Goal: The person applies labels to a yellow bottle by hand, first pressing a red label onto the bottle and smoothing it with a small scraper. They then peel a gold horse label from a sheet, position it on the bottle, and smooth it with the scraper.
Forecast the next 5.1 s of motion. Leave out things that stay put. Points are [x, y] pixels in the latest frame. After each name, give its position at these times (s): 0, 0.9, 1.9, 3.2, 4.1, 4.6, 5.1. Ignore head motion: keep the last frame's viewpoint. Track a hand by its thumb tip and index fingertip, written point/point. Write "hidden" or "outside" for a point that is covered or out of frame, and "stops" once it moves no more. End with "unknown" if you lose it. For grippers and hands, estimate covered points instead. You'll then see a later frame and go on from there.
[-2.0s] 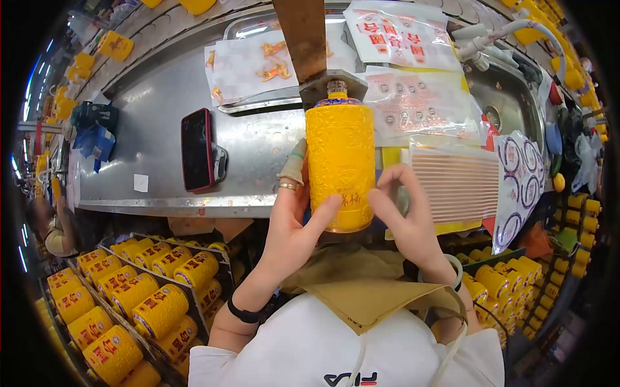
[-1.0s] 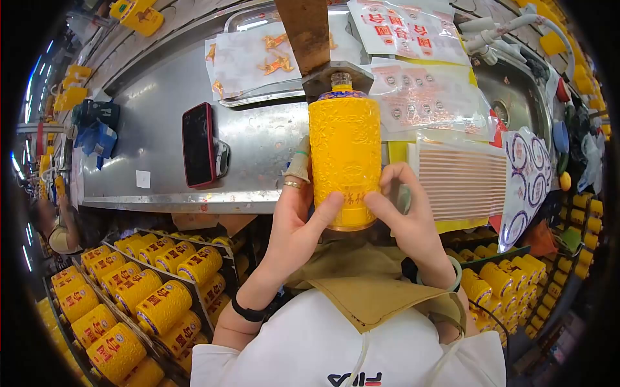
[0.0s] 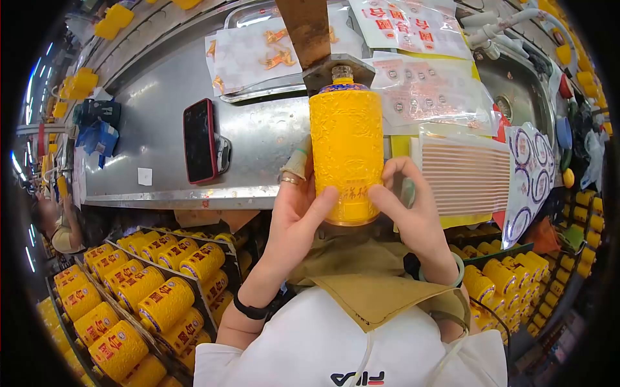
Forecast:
green and black scraper: [407, 192] hidden [350, 182] [432, 147] [349, 18] [378, 157] [415, 132]
gold horse label: hidden hidden hidden hidden hidden [360, 162] [355, 140]

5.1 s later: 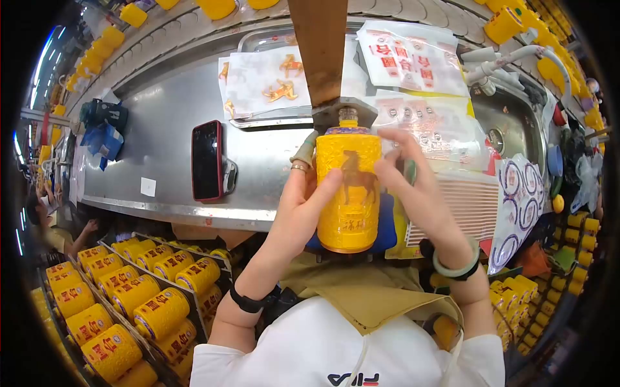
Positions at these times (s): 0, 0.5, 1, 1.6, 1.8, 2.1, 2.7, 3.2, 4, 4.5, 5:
green and black scraper: [410, 172] [400, 186] stops
left hand: [337, 171]/[327, 138] [332, 177]/[318, 142] [328, 177]/[319, 142] [327, 176]/[319, 142] [330, 177]/[321, 145] [328, 177]/[318, 144] [326, 187]/[316, 150] [334, 189]/[318, 149] [341, 184]/[324, 149] [341, 195]/[320, 149] [345, 199]/[320, 149]
right hand: [374, 173]/[378, 139] [363, 184]/[370, 149] [367, 182]/[373, 149] stops

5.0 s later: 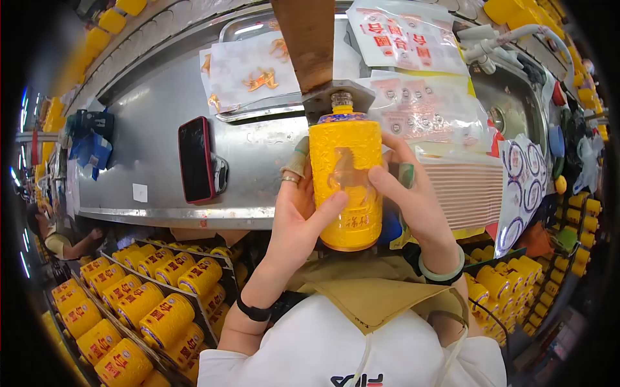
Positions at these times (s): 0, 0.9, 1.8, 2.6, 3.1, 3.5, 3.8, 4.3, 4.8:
green and black scraper: [406, 175] [405, 174] [349, 173] [386, 169] [403, 163] [401, 162] [392, 174] [420, 142] [350, 169]
gold horse label: [351, 175] [348, 175] [356, 184] [345, 177] [343, 179] [342, 178] [337, 177] [349, 175] [352, 186]
small red character label: [357, 222] [357, 221] [357, 223] [351, 222] [341, 222] [343, 223] [347, 220] [354, 215] [358, 218]
left hand: [344, 194]/[313, 139] [345, 194]/[317, 143] [347, 196]/[317, 141] [353, 229]/[334, 170] [353, 234]/[329, 171] [356, 233]/[332, 170] [353, 229]/[373, 182] [353, 229]/[329, 181] [357, 231]/[316, 176]
right hand: [368, 172]/[371, 137] [367, 170]/[369, 138] [380, 161]/[359, 136] [401, 153]/[396, 137] [367, 168]/[380, 147] [365, 170]/[378, 146] [399, 157]/[388, 145] [431, 139]/[419, 107] [364, 160]/[345, 131]

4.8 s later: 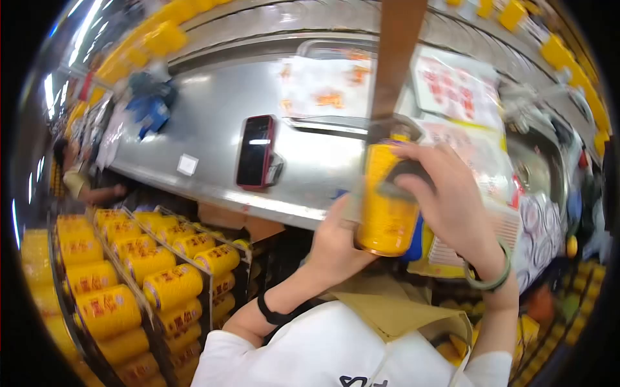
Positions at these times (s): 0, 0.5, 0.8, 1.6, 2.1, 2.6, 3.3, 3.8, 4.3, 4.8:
green and black scraper: [402, 180] [402, 165] [405, 186] [411, 233] [413, 218] [408, 181] [407, 168] [440, 169] [463, 177] [430, 204]
gold horse label: [395, 200] [402, 194] [398, 193] [393, 193] [383, 192] [399, 202] [402, 198] [393, 193] [390, 193] [388, 192]
small red character label: [394, 228] [396, 230] [390, 230] [387, 228] [381, 228] [396, 230] [396, 231] [387, 230] [381, 226] [381, 226]
left hand: [389, 241]/[371, 184] [395, 245]/[360, 176] [389, 245]/[364, 179] [398, 250]/[394, 184] [386, 240]/[385, 186] [391, 245]/[373, 183] [390, 243]/[383, 196] [386, 242]/[373, 185] [399, 255]/[379, 183] [390, 239]/[392, 186]
right hand: [412, 176]/[405, 151] [406, 179]/[413, 150] [394, 245]/[389, 237] [428, 241]/[430, 234] [421, 210]/[427, 195] [413, 188]/[420, 165] [426, 196]/[426, 179] [442, 180]/[444, 167] [466, 173]/[476, 154] [437, 199]/[444, 181]

